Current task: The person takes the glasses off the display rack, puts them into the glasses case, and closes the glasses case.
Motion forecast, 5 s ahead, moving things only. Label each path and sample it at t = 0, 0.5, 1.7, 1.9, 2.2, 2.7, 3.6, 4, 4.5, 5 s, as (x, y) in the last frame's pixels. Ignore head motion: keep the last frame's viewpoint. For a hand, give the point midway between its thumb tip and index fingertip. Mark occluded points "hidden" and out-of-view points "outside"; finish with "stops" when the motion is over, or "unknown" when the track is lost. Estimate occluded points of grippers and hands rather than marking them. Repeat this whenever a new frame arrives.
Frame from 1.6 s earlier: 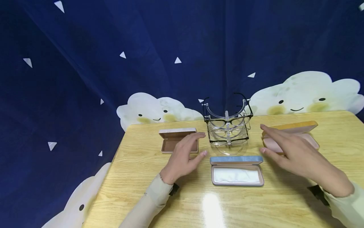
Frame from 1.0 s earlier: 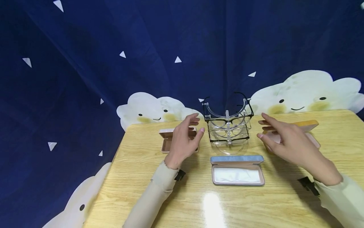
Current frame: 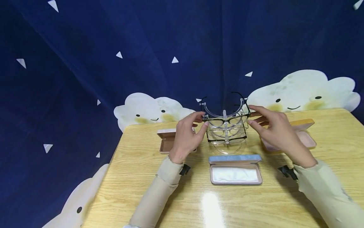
black-framed glasses: (226, 119) (226, 119) (230, 122) (230, 122) (229, 123) (228, 124) (226, 125) stops
right hand: (249, 114) (247, 112) (252, 114) (252, 115) (251, 118) (251, 120) (252, 123) stops

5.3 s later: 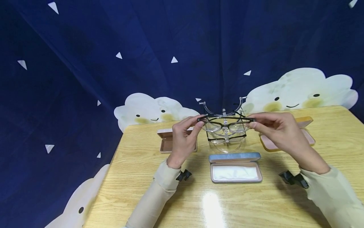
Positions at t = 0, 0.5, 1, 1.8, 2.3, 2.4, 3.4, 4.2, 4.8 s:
black-framed glasses: (225, 125) (228, 127) (231, 132) (234, 153) (232, 166) (234, 166) (234, 169) (231, 167) (232, 166)
left hand: (205, 118) (207, 125) (211, 131) (213, 152) (213, 164) (214, 165) (215, 168) (213, 165) (212, 166)
right hand: (251, 122) (253, 122) (257, 129) (259, 149) (256, 163) stops

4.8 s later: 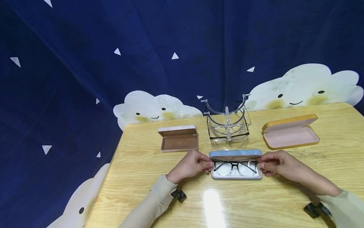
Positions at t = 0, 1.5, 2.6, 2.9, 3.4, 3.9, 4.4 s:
left hand: (214, 165) (214, 154) (215, 159) (215, 161) (215, 162) (209, 148) (208, 129)
right hand: (260, 164) (257, 152) (258, 156) (255, 162) (256, 162) (261, 148) (259, 127)

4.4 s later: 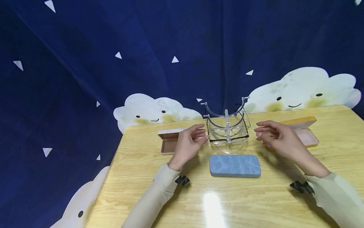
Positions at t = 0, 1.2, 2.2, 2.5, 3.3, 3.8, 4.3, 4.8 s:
right hand: (259, 129) (247, 124) (251, 125) (253, 125) (261, 131) (262, 126) (259, 124) (253, 130)

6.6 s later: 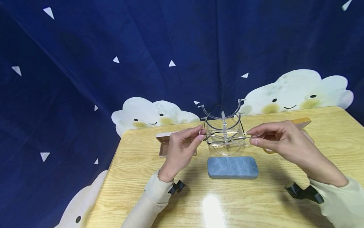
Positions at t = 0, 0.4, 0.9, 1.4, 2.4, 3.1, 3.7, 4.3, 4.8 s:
thin metal-framed glasses: (228, 137) (230, 135) (237, 136) (255, 135) (292, 131) (293, 132) (289, 135) stops
left hand: (205, 132) (209, 137) (217, 141) (235, 140) (270, 137) (274, 137) (273, 138) (274, 144) (272, 142)
right hand: (250, 137) (255, 136) (260, 133) (280, 132) (312, 124) (314, 125) (310, 132) stops

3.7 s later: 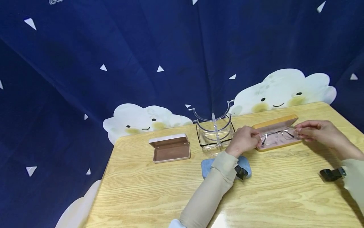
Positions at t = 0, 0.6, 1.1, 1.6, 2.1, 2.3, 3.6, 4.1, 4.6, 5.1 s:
orange glasses case: (275, 133) (275, 133) (275, 133) (276, 133) (277, 134) (278, 136) (280, 141) stops
left hand: (263, 137) (264, 143) (262, 141) (260, 139) (258, 130) (257, 129) (265, 141) (264, 136) (248, 143) (223, 147)
right hand: (297, 128) (295, 130) (297, 130) (301, 120) (299, 120) (300, 121) (300, 130) (295, 123) (277, 125) (259, 131)

